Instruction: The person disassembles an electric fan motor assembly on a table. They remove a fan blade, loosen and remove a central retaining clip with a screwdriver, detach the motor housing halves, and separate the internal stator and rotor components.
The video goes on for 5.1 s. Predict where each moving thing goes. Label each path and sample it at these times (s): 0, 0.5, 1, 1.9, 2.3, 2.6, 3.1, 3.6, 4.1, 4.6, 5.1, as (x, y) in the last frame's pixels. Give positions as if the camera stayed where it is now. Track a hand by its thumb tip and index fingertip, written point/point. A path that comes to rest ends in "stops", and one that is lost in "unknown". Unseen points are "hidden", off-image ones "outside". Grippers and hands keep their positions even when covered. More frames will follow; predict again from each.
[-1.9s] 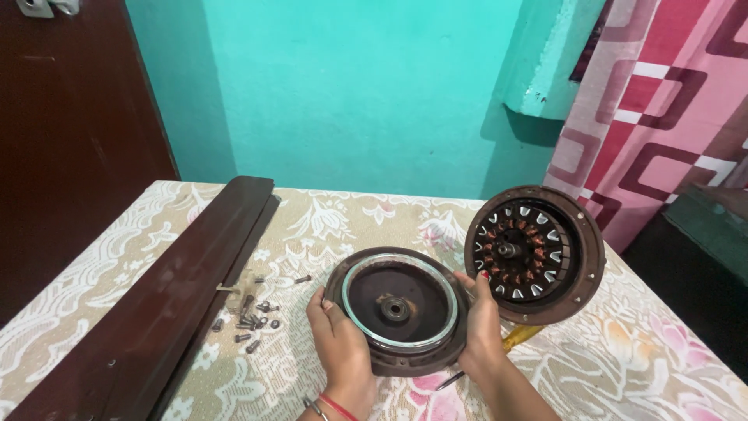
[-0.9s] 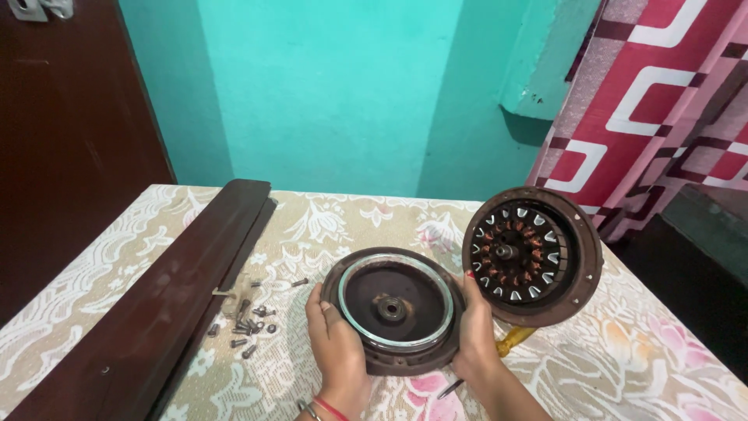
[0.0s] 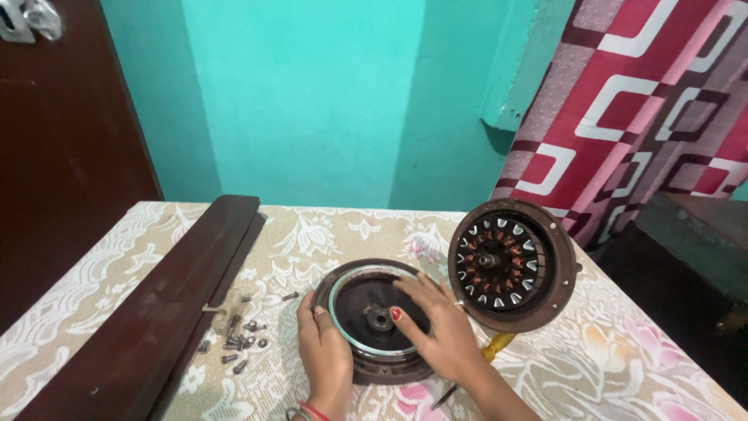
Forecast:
brown motor housing with stator and rod: (511, 264) (511, 264) (511, 264) (528, 274) (532, 279) (536, 283) (531, 277) (512, 282) (518, 283) (517, 283) (515, 288)
left hand: (317, 309)/(315, 293) (321, 304)/(311, 292) (353, 310)/(340, 281) (508, 318)/(554, 225) (512, 321)/(564, 238) (512, 322)/(565, 246) (529, 328)/(542, 227) (556, 302)/(447, 239) (519, 329)/(526, 247) (516, 347)/(539, 257) (537, 294)/(441, 231)
right hand: (393, 315)/(398, 282) (416, 392)/(405, 329) (629, 300)/(629, 276) (529, 331)/(549, 287) (581, 299)/(580, 275) (582, 224)/(547, 231) (577, 228)/(545, 237) (544, 232)/(513, 234) (556, 228)/(520, 232) (558, 230)/(524, 231) (553, 235)/(519, 240)

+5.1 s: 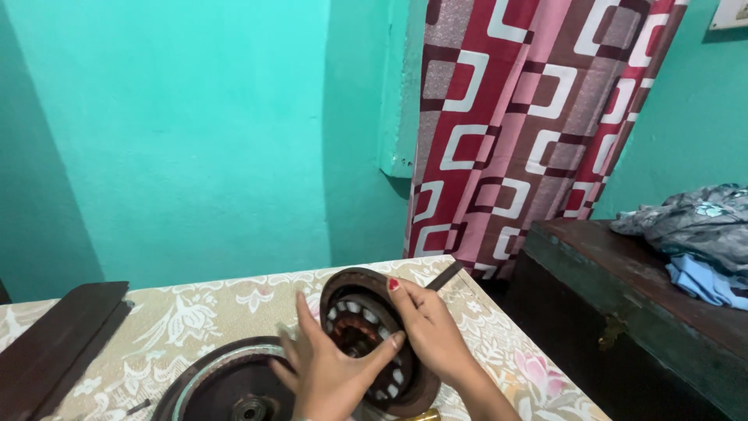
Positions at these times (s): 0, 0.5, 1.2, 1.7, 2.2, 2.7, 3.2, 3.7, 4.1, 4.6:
brown motor housing with stator and rod: (380, 341) (371, 336) (360, 343) (351, 344) (329, 350) (326, 359) (302, 363) (247, 372) (227, 378) (222, 389)
left hand: (395, 345)/(300, 293) (400, 410)/(357, 317) (410, 419)/(348, 310) (396, 404)/(325, 308) (370, 385)/(282, 318) (268, 407)/(232, 341) (198, 417)/(168, 391) outside/(170, 395) (212, 417)/(194, 393) (210, 416)/(191, 394)
right hand: (393, 283)/(371, 291) (387, 277)/(362, 283) (414, 293)/(371, 299) (383, 273)/(370, 301) (397, 276)/(392, 316) (397, 281)/(384, 318) (363, 270)/(357, 311) (268, 265)/(273, 303) (236, 275)/(245, 318) (235, 276)/(234, 321)

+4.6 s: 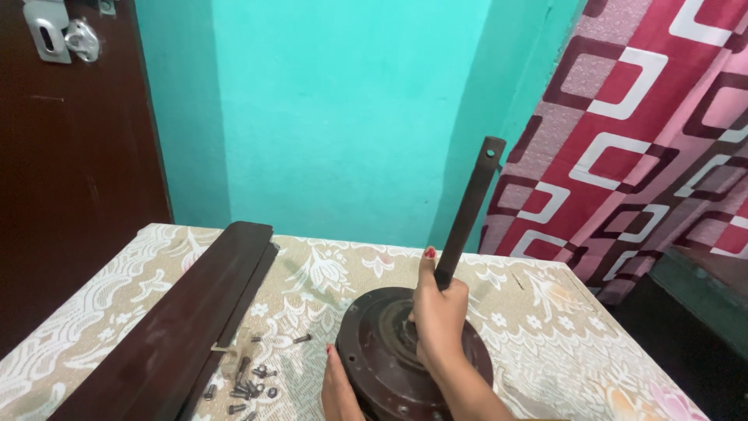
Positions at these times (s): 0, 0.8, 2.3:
left hand: (352, 370)/(336, 346) (345, 357)/(328, 329) (377, 382)/(323, 325)
right hand: (428, 251)/(424, 293) (394, 284)/(407, 319) (439, 405)/(459, 314)

